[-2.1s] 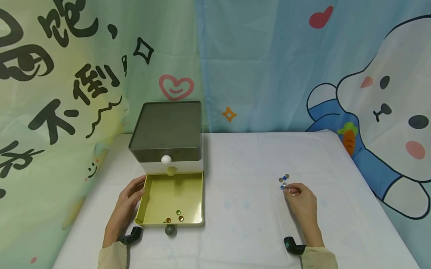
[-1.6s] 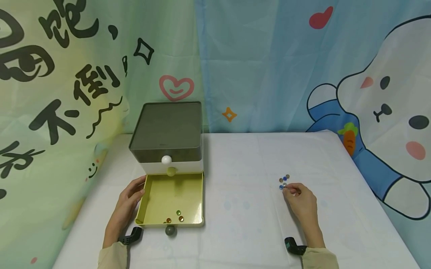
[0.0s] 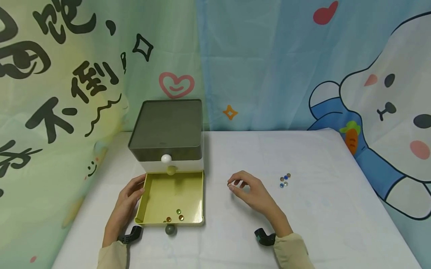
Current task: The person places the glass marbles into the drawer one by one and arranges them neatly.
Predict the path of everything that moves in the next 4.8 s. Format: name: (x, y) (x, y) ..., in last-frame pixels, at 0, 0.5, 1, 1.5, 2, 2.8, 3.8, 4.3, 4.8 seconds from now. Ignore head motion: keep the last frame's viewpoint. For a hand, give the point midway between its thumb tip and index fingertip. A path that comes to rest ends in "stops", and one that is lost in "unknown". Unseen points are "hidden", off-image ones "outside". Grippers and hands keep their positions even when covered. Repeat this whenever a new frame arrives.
amber glass marble: (229, 185) (208, 184) (194, 188) (188, 192) (187, 195) hidden (178, 213) stops
right hand: (234, 184) (213, 186) (198, 189) (193, 192) (193, 194) (194, 196) (192, 194) (193, 195) (198, 193)

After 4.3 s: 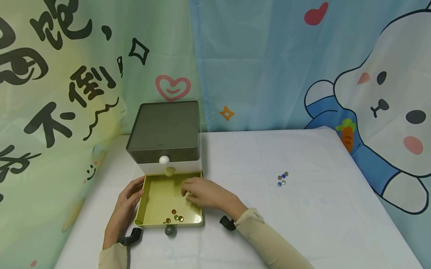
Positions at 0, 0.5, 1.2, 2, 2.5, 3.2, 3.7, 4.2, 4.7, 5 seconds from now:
right hand: (192, 195) (196, 193) (216, 188) (251, 178) (274, 172) (300, 172) (291, 176) (290, 179) stops

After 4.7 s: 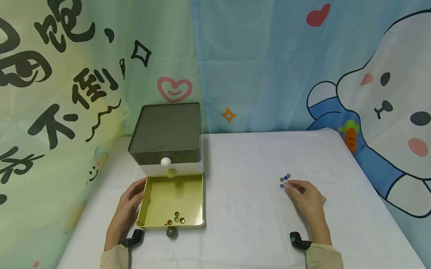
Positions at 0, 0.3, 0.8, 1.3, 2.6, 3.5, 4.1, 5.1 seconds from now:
clear glass marble: (286, 185) (286, 185) (286, 184) (287, 183) (257, 180) (213, 183) (193, 190) (184, 190)
right hand: (291, 183) (291, 183) (291, 182) (292, 182) (261, 178) (219, 183) (199, 190) (190, 189)

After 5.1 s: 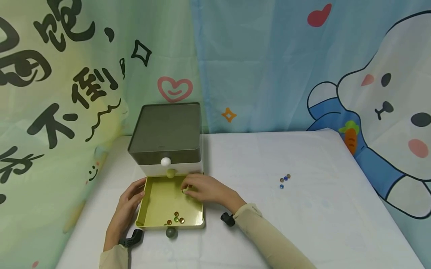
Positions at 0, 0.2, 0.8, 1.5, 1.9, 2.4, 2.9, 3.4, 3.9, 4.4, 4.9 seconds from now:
clear glass marble: (184, 191) (183, 190) (183, 192) hidden hidden (182, 216) stops
right hand: (190, 189) (190, 190) (189, 192) (194, 192) (194, 192) (192, 192) (191, 192) (194, 189) (210, 182) (231, 174) (255, 165)

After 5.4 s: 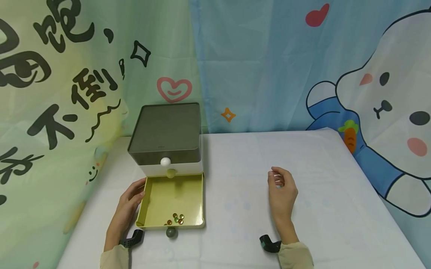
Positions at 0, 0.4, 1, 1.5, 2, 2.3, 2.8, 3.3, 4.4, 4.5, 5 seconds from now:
light blue glass marble: hidden hidden hidden (282, 186) (282, 186) (282, 186) (278, 186) (270, 180) (231, 185) (226, 186) (204, 192)
right hand: (275, 169) (287, 175) (287, 182) (286, 184) (285, 185) (285, 185) (281, 185) (272, 178) (235, 185) (230, 186) (210, 193)

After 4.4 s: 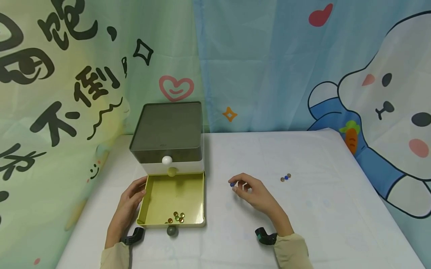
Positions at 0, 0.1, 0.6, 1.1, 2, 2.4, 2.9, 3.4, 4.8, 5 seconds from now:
light blue glass marble: (232, 184) (227, 185) (205, 191) (189, 200) (184, 199) (183, 197) (183, 197) (184, 198) (180, 214) (180, 214)
right hand: (236, 184) (231, 186) (211, 192) (196, 200) (190, 198) (190, 197) (190, 197) (192, 197) (193, 193) (196, 192)

